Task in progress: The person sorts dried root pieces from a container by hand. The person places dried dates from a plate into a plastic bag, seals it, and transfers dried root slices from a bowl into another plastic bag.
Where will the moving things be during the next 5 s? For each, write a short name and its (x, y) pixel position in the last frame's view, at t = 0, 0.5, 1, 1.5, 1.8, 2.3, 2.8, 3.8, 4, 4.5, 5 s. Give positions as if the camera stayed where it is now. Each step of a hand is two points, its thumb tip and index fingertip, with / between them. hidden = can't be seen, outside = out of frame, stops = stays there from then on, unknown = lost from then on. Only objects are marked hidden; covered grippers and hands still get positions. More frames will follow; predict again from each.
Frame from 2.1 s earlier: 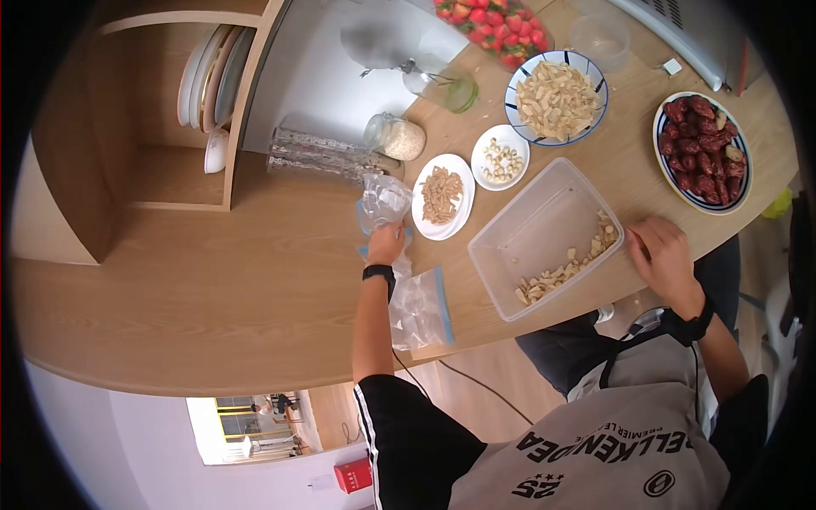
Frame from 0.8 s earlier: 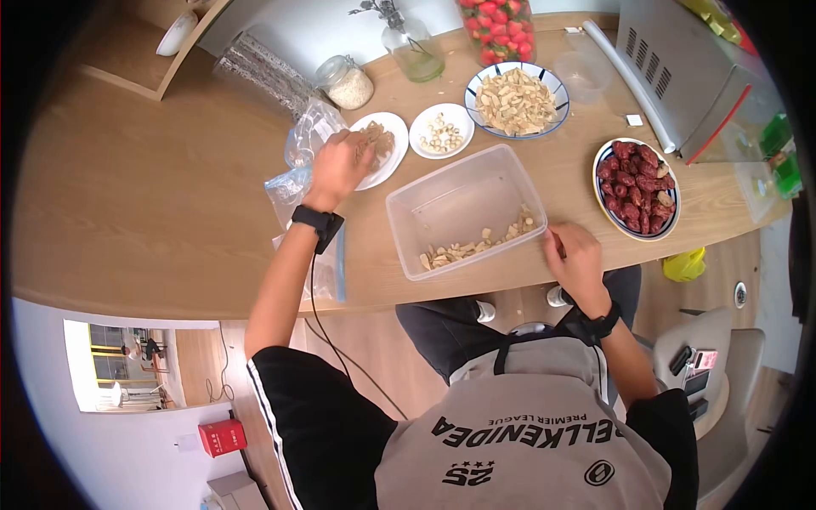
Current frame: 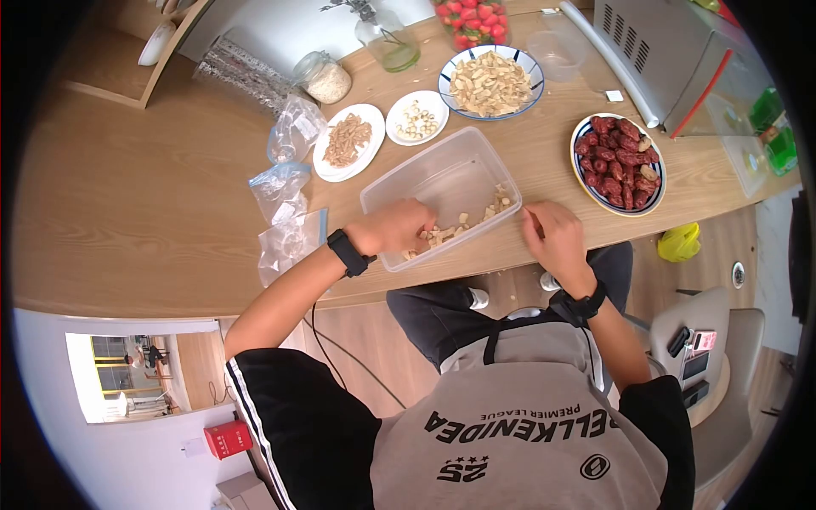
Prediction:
pinch of pale dried root slices: (422, 236) (426, 228) (422, 205) (422, 198) (420, 187) (400, 181) (343, 147) hidden hidden hidden hidden
left hand: (424, 243)/(422, 230) (423, 235)/(423, 231) (418, 194)/(423, 187) (419, 180)/(428, 173) (415, 177)/(421, 173) (393, 171)/(401, 170) (337, 137)/(341, 133) (419, 53)/(420, 58) (446, 32)/(449, 38) (442, 219)/(441, 198) (428, 246)/(403, 236)

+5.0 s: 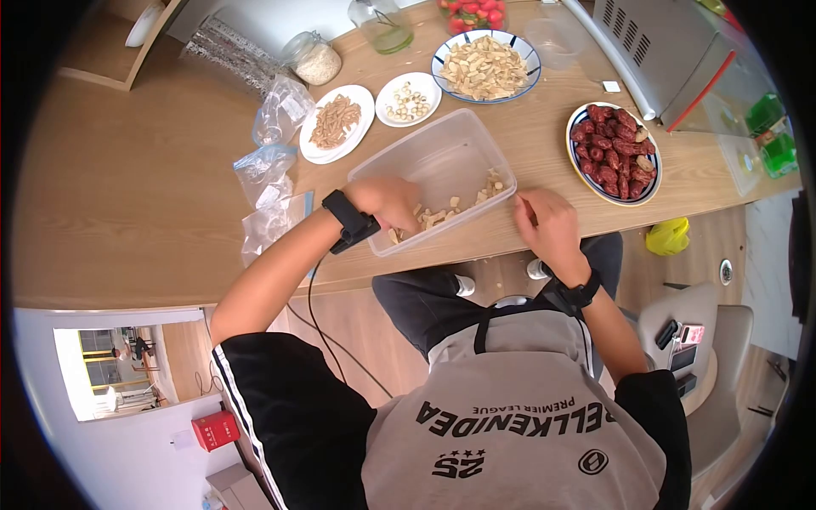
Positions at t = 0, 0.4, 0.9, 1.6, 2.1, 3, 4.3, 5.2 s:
handful of dried root pieces: (436, 215) (454, 205) (492, 184) (508, 172) (505, 176) (505, 183) (420, 179) (423, 196)
left hand: (418, 230)/(392, 220) (451, 211)/(440, 227) (496, 173)/(497, 185) (520, 173)/(516, 176) (515, 164)/(518, 167) (529, 171)/(528, 179) (402, 164)/(420, 149) (392, 183)/(415, 160)
right hand: (519, 202)/(521, 198) (521, 201)/(522, 199) (521, 202)/(524, 200) (523, 203)/(526, 200) (521, 202)/(526, 201) (521, 202)/(526, 199) (532, 185)/(532, 171) (416, 134)/(414, 120)

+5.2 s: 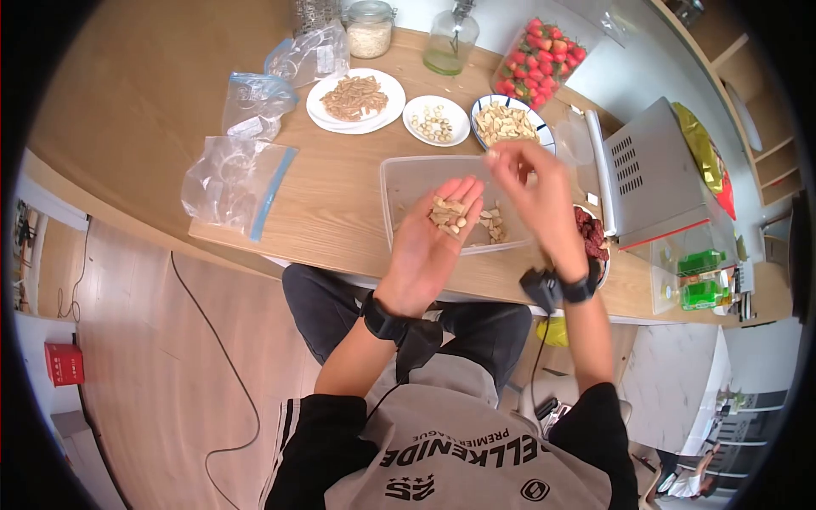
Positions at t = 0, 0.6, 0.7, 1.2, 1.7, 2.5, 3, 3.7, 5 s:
handful of dried root pieces: (447, 214) (420, 212) (415, 211) (423, 211) (432, 219) (424, 231) (428, 226) (468, 256) (470, 259)
small white lotus seed: (492, 154) (440, 112) hidden hidden hidden hidden hidden hidden hidden
small white lotus seed: hidden hidden hidden (433, 229) (458, 143) (446, 104) hidden hidden hidden
left hand: (432, 188)/(460, 180) (398, 191)/(427, 176) (394, 190)/(422, 175) (403, 191)/(434, 170) (414, 200)/(439, 186) (407, 210)/(440, 199) (408, 207)/(440, 193) (452, 229)/(472, 219) (439, 230)/(486, 223)
right hand: (489, 162)/(493, 150) (440, 120)/(444, 118) (435, 108)/(433, 105) (449, 242)/(433, 226) (470, 148)/(460, 138) (446, 109)/(447, 105) (441, 163)/(429, 152) (495, 255)/(482, 240) (496, 264)/(497, 246)

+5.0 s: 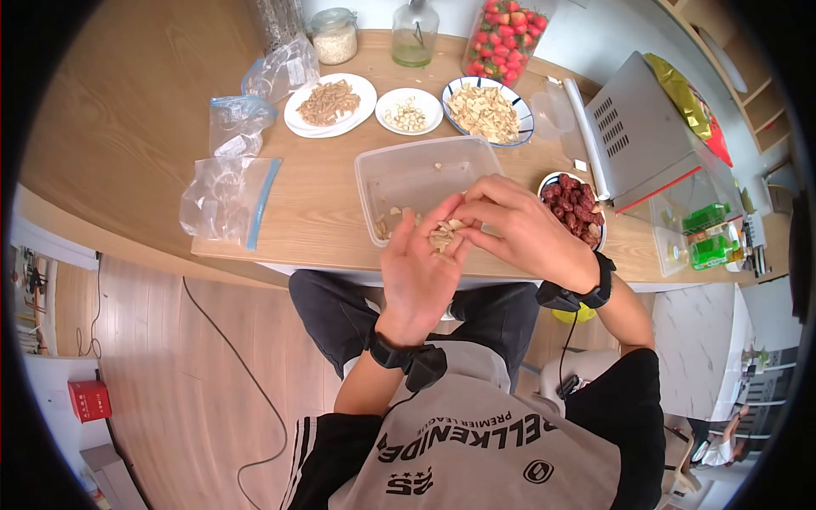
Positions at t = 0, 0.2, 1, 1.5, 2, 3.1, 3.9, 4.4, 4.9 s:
left hand: (407, 211)/(456, 199) (417, 211)/(464, 203) (423, 211)/(466, 200) (425, 213)/(471, 198) (428, 214)/(459, 208) (429, 215)/(468, 203) (424, 214)/(462, 196) stops
right hand: (470, 237)/(466, 218) (477, 241)/(475, 225) (480, 243)/(469, 221) (470, 261)/(459, 248) (460, 252)/(458, 238) (539, 95)/(546, 83) (463, 249)/(452, 233) (467, 243)/(456, 230) (536, 135)/(542, 122)

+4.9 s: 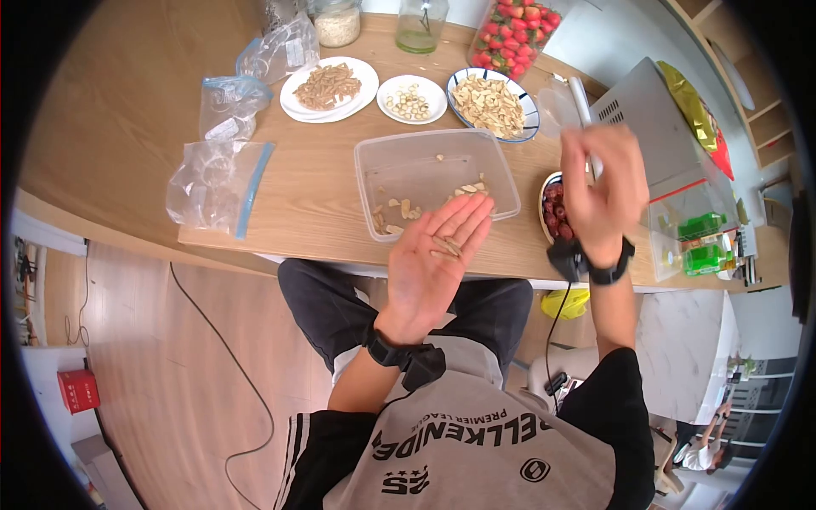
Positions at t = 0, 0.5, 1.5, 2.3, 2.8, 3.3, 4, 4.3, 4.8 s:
handful of dried root pieces: (446, 246) (421, 242) hidden (297, 201) hidden hidden hidden hidden hidden
left hand: (425, 210)/(467, 196) (398, 210)/(438, 188) (384, 225)/(399, 247) (288, 196)/(285, 223) (298, 91)/(295, 96) (300, 133)/(316, 134) (288, 100)/(296, 104) (289, 134)/(295, 124) (305, 94)/(307, 79)
right hand: (561, 138)/(569, 126) (438, 248)/(436, 223) (433, 266)/(442, 255) (494, 248)/(501, 239) (513, 238)/(517, 237) (512, 241)/(516, 242) (511, 242)/(516, 244) (510, 243)/(516, 246) (511, 247)/(515, 250)

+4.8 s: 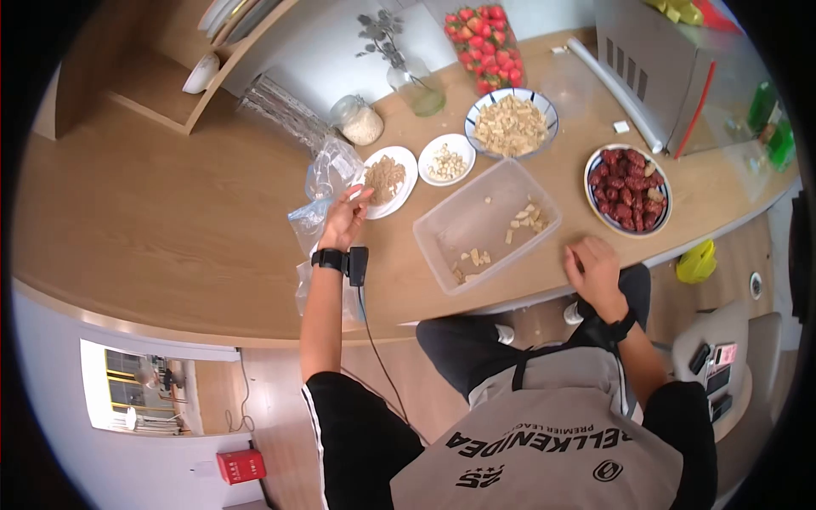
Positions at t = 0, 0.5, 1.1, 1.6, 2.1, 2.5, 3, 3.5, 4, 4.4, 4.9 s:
clear rectangular plastic container: (487, 226) (487, 226) (487, 226) (487, 226) (487, 226) (487, 226) (476, 219) (477, 210) (478, 215) (470, 228) (480, 227)
left hand: (363, 200)/(360, 186) (348, 201)/(351, 177) (345, 163)/(345, 153) (364, 177)/(361, 175) (397, 190)/(395, 182) (438, 239)/(418, 237) (417, 221)/(404, 249) (416, 205)/(397, 233) (457, 209)/(449, 182) (515, 255)/(520, 212) (534, 246)/(542, 228)
right hand: (571, 254)/(575, 255) (568, 252)/(573, 255) (571, 250)/(576, 253) (571, 251)/(576, 254) (568, 252)/(574, 256) (572, 249)/(573, 240) (551, 231)/(541, 224) (546, 239)/(537, 225) (535, 244)/(538, 219) (532, 244)/(537, 220) (538, 237)/(541, 217)

